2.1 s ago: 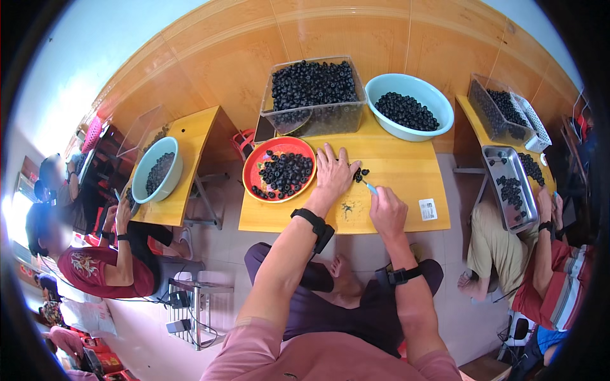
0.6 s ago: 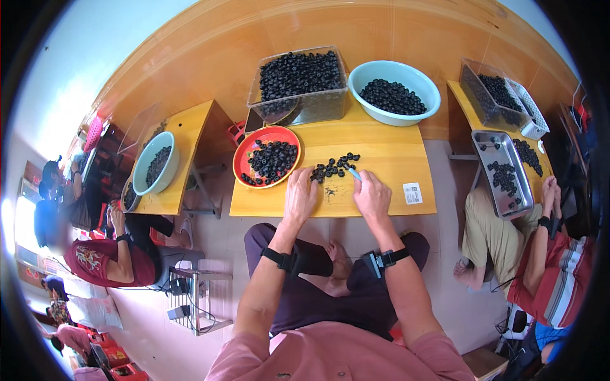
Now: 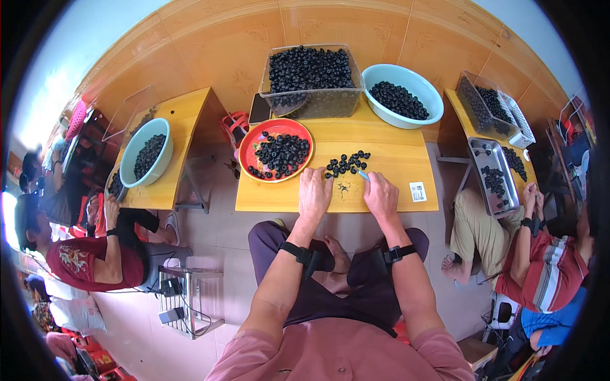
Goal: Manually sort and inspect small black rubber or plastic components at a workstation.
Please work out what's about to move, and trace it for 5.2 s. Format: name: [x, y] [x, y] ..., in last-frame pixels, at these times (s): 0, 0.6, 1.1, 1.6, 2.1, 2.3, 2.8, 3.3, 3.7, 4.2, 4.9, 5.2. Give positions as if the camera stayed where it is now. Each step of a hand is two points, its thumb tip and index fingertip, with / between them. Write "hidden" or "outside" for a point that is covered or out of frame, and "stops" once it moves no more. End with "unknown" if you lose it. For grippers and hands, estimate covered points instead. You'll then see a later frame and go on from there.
small light-blue trimming knife: [363, 174] [366, 177] [361, 177] [350, 183] [350, 183] [350, 183] [350, 183] [354, 178] [355, 178] [357, 174] [354, 178] [352, 180]
small black rubber part: hidden [334, 177] [335, 174] [337, 177] [340, 179] [340, 179] [339, 180] [339, 177] [312, 158] hidden hidden hidden
left hand: [330, 179]/[324, 170] [336, 181]/[335, 173] [338, 178]/[335, 170] [339, 181]/[335, 174] [342, 184]/[339, 174] [341, 184]/[339, 174] [341, 185]/[336, 171] [339, 182]/[338, 176] [310, 163]/[309, 156] [340, 178]/[340, 169] stops
right hand: [367, 180]/[371, 180] [370, 181]/[374, 181] [364, 181]/[369, 181] [356, 187]/[359, 184] [356, 186]/[359, 186] [356, 186]/[360, 186] [356, 186]/[360, 186] [360, 183]/[361, 180] [361, 182]/[363, 183] [362, 180]/[365, 180] [359, 183]/[363, 183] [359, 184]/[362, 185]

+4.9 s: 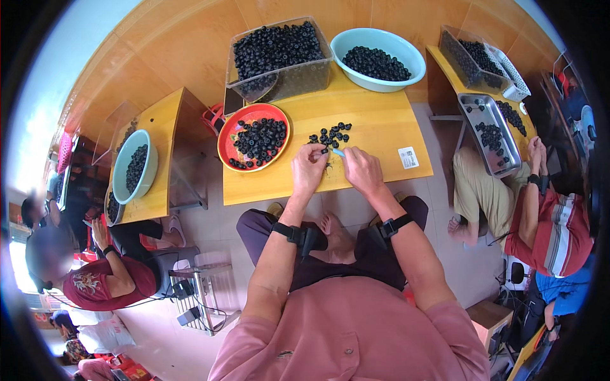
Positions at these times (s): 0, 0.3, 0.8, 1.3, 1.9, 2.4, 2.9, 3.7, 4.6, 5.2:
small black rubber part: [324, 150] [326, 151] [326, 151] [324, 150] [266, 128] hidden hidden hidden hidden hidden
small black rubber part: hidden hidden hidden hidden [312, 145] [309, 144] [320, 149] [327, 153] [324, 150] [275, 129]
left hand: [328, 154]/[323, 148] [327, 155]/[324, 145] [329, 156]/[324, 146] [327, 153]/[321, 145] [269, 132]/[266, 123] [313, 149]/[306, 143] [322, 153]/[319, 144] [330, 156]/[326, 146] [328, 155]/[321, 144] [279, 135]/[278, 123]

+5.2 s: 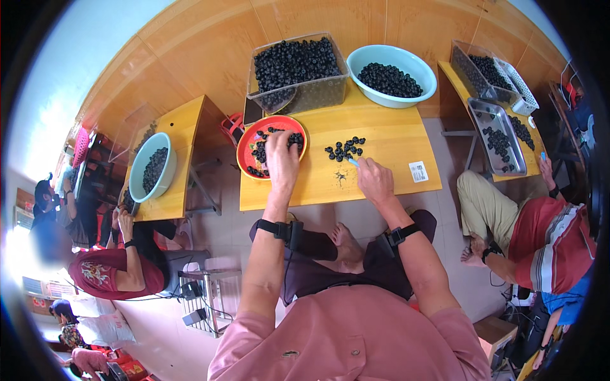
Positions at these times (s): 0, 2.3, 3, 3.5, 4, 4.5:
small black rubber part: hidden [339, 165] [338, 164] [308, 157] hidden hidden
left hand: [294, 146]/[293, 135] [341, 170]/[336, 157] [340, 168]/[331, 158] [307, 159]/[306, 153] [330, 163]/[334, 155] [337, 165]/[333, 158]

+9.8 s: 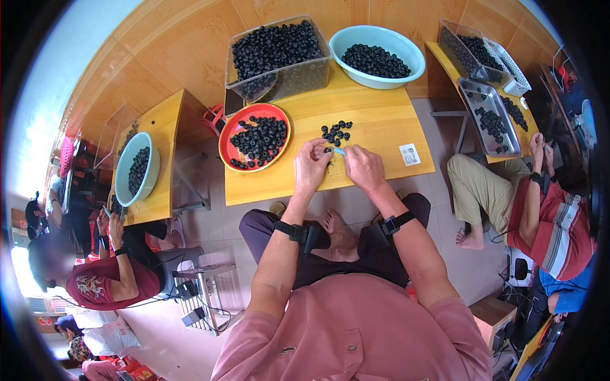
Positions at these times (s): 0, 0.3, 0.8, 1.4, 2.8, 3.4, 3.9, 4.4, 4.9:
small black rubber part: [327, 150] [307, 144] hidden hidden hidden hidden hidden hidden hidden
small black rubber part: hidden hidden hidden [316, 139] [329, 150] stops
left hand: [330, 153]/[323, 142] [307, 147]/[304, 141] [317, 138]/[314, 130] [317, 143]/[311, 137] [331, 153]/[327, 144] stops

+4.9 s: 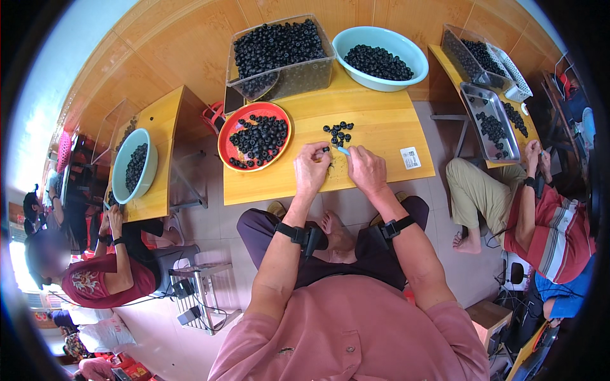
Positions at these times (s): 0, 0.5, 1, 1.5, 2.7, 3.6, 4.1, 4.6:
small light-blue trimming knife: [343, 150] [339, 154] [338, 153] [342, 148] [350, 139] [345, 144] [339, 148] [338, 148]
small black rubber part: hidden hidden hidden hidden [327, 132] [324, 144] [329, 145] [329, 146]
left hand: [328, 153]/[325, 145] [331, 154]/[326, 144] [331, 155]/[326, 144] [324, 151]/[321, 145] [330, 138]/[322, 133] [329, 147]/[323, 138] stops
right hand: [349, 155]/[353, 155] [347, 158]/[349, 155] [346, 158]/[347, 154] [350, 153]/[351, 151] [355, 143]/[359, 144] [348, 148]/[353, 146] stops

